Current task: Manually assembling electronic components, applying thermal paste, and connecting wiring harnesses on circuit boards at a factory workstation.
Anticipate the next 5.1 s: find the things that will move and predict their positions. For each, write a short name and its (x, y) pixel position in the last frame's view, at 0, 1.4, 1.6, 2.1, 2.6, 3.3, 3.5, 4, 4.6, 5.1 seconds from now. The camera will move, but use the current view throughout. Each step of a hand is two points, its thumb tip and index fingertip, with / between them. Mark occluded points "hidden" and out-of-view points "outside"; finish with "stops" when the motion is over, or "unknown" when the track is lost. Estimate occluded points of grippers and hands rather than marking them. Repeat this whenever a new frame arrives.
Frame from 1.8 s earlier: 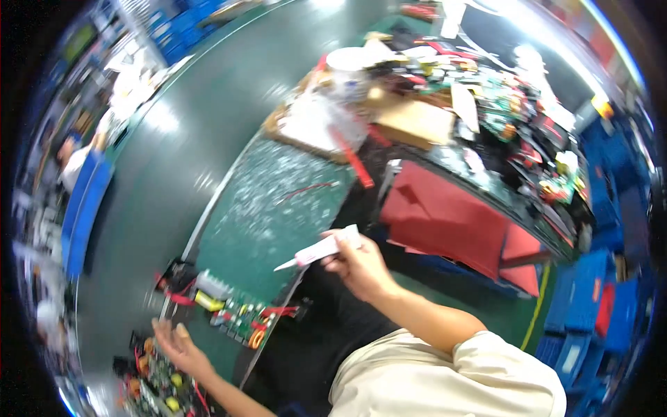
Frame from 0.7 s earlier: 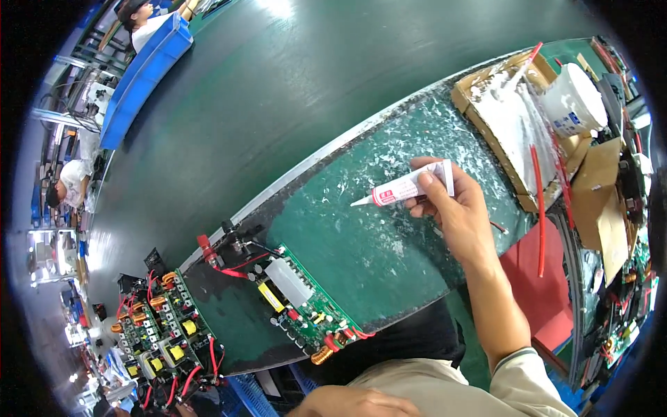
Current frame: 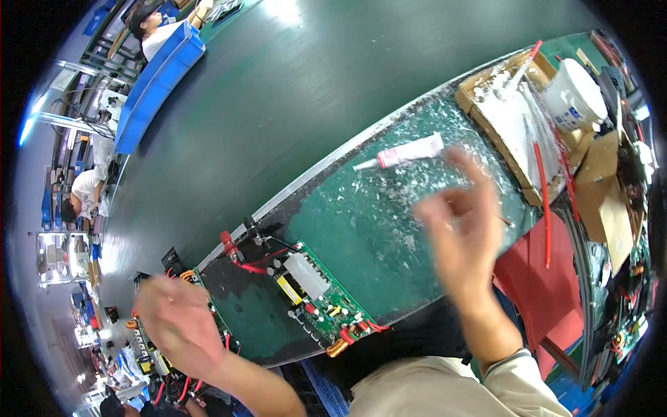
green circuit board with fan: (315, 296) (315, 296) (316, 293) (287, 316) (281, 308) stops
black vented socket panel: hidden (399, 306) (397, 314) (353, 217) (333, 179) stops
thin red and black wire: (505, 220) (505, 220) (505, 220) (505, 220) (457, 264) (381, 319) (362, 317) (332, 277) (289, 275) (273, 279)
left hand: (148, 326)/(159, 290) (252, 229)/(229, 197) (257, 230)/(250, 209) (226, 288)/(215, 278) (408, 413)/(423, 398) (348, 343)/(341, 321) (337, 341)/(328, 324) (295, 340)/(277, 328) (320, 331)/(292, 301) (319, 328)/(294, 300)
right hand: (415, 205)/(450, 152) (428, 295)/(415, 302) (413, 293)/(405, 296) (355, 244)/(369, 207) (493, 208)/(491, 196) (381, 322)/(378, 317) (361, 329)/(354, 310) (313, 294)/(317, 285) (292, 290)/(292, 283) (290, 292)/(295, 287)

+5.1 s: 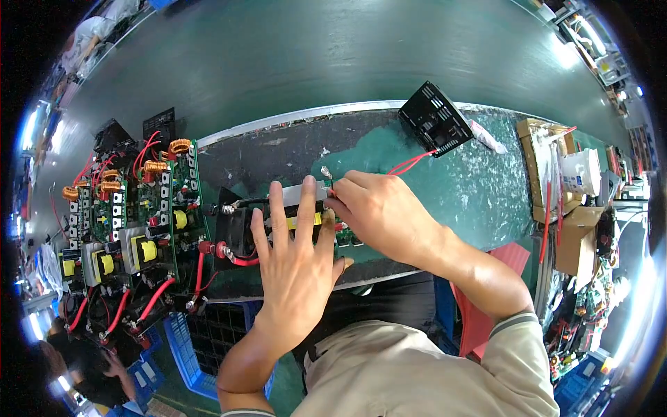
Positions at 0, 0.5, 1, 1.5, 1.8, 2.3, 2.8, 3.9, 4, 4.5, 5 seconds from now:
black vented socket panel: (436, 119) (436, 119) (436, 119) (436, 119) (436, 119) (436, 119) (424, 116) (448, 163) (448, 161) (451, 165) (422, 143)
thin red and black wire: (330, 182) (331, 178) (327, 179) (333, 176) (344, 180) (358, 184) (331, 169) (343, 178) (344, 179) (343, 181) (328, 177)
left hand: (342, 261)/(329, 218) (339, 259)/(329, 219) (339, 256)/(328, 216) (324, 226)/(314, 206) (344, 196)/(352, 169) (375, 197)/(380, 184) (360, 174)/(367, 157) (364, 190)/(367, 174) (364, 189)/(370, 172) (359, 190)/(368, 173) (357, 182)/(362, 167)
right hand: (334, 207)/(345, 201) (333, 205)/(345, 199) (334, 205)/(345, 199) (342, 185)/(346, 174) (369, 190)/(370, 177) (393, 188)/(391, 190) (427, 94)/(447, 98) (454, 149)/(457, 133) (455, 146)/(457, 133) (475, 155)/(438, 138) (441, 142)/(425, 140)

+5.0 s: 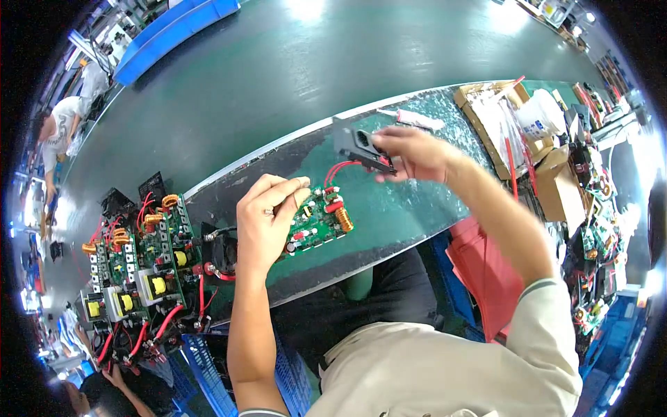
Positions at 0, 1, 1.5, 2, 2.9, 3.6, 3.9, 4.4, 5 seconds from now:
black vented socket panel: (362, 146) (354, 151) (363, 146) (357, 167) (358, 152) (348, 154) (347, 164) (351, 155) (343, 153)
thin red and black wire: (292, 198) (318, 186) (333, 192) (325, 191) (336, 191) stops
left hand: (303, 194)/(303, 180) (320, 187)/(325, 174) (335, 192)/(338, 180) (331, 185)/(334, 173) (334, 191)/(338, 179) (334, 195)/(337, 182) (327, 193)/(331, 187) (330, 194)/(326, 168) (338, 201)/(342, 186)
right hand: (374, 138)/(365, 142) (365, 172)/(363, 142) (366, 176)/(364, 173) (360, 197)/(379, 148) (355, 186)/(350, 175) (354, 188)/(352, 155) (351, 197)/(352, 164) (353, 185)/(351, 175) (348, 184)/(346, 162)

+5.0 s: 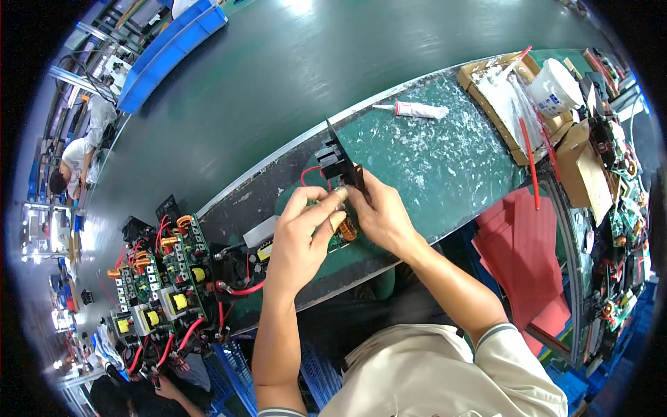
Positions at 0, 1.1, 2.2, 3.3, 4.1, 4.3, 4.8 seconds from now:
green circuit board with fan: (333, 237) (333, 237) (333, 237) (299, 240) (308, 232) (296, 237) (296, 237)
thin red and black wire: (336, 196) (335, 202) (331, 194) (304, 206) stops
long red paste brush: (530, 162) (530, 162) (530, 162) (530, 162) (530, 162) (530, 162) (550, 126)
left hand: (336, 211)/(340, 194) (339, 209)/(337, 200) (326, 201)/(331, 189) (324, 254)/(293, 216) (324, 247)/(288, 210) (298, 283)/(263, 264) (405, 367)/(414, 340)
right hand: (348, 190)/(346, 166) (346, 193)/(345, 165) (351, 193)/(346, 161) (345, 250)/(325, 201) (338, 244)/(328, 197) (428, 221)/(426, 220) (550, 123)/(552, 118)

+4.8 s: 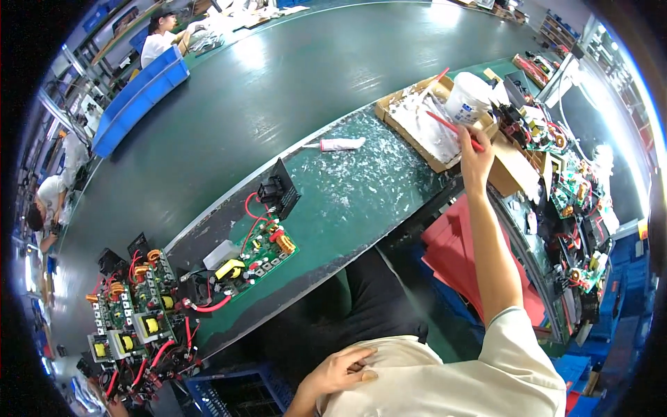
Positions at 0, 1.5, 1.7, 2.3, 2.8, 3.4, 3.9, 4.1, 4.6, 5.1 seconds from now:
long red paste brush: (455, 130) (469, 126) (464, 131) (471, 131) (319, 289) (313, 312) (280, 324) (271, 329) (265, 328) (294, 319)
left hand: (371, 377)/(374, 350) (237, 281)/(225, 269) (237, 280)/(225, 268) (241, 283)/(227, 269) (279, 269)/(225, 245) (283, 270)/(227, 245) (283, 270)/(228, 245) (282, 269)/(226, 246) stops
right hand: (459, 130)/(463, 125) (439, 125)/(438, 121) (438, 126)/(436, 121) (446, 131)/(446, 123) (321, 258)/(310, 253) (306, 268)/(295, 264) (286, 272)/(273, 272) (284, 275)/(273, 271) (281, 257)/(270, 253) (310, 264)/(295, 254)

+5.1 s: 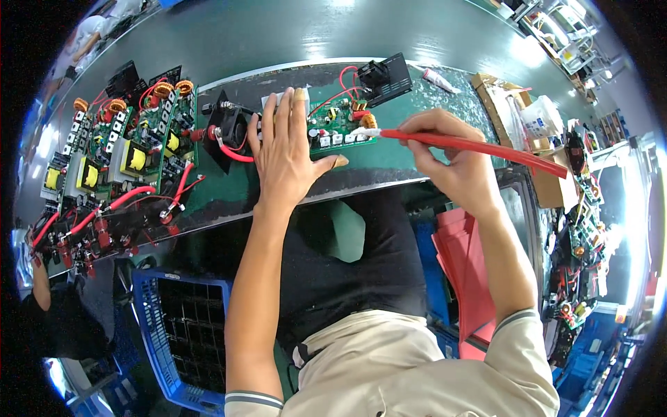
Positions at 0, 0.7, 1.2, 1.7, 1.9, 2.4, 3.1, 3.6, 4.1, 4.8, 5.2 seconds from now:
green circuit board with fan: (316, 124) (317, 127) (322, 119) (311, 118) (321, 100) outside outside stops
black vented socket panel: (386, 79) (386, 79) (386, 79) (386, 79) (386, 79) outside outside stops
long red paste brush: (471, 146) (418, 135) (410, 134) (523, 146) (518, 134) stops
green circuit board with fan: (63, 156) (63, 156) (63, 156) (63, 156) (63, 156) (63, 156) (63, 156) (67, 162) (47, 155) (375, 25) (347, 135)
left hand: (340, 160)/(300, 91) (340, 159)/(301, 92) (341, 155)/(302, 85) (221, 149)/(187, 106) (236, 116)/(207, 79) outside (51, 184)/(32, 178) (59, 215)/(48, 218) unknown
right hand: (412, 145)/(405, 126) (384, 136)/(375, 125) (378, 125)/(369, 114) (510, 125)/(506, 117) (519, 145)/(518, 127) (441, 137)/(435, 122) (437, 125)/(431, 115) (436, 124)/(430, 116) (433, 120)/(426, 113) (464, 136)/(443, 129) (432, 181)/(414, 171)

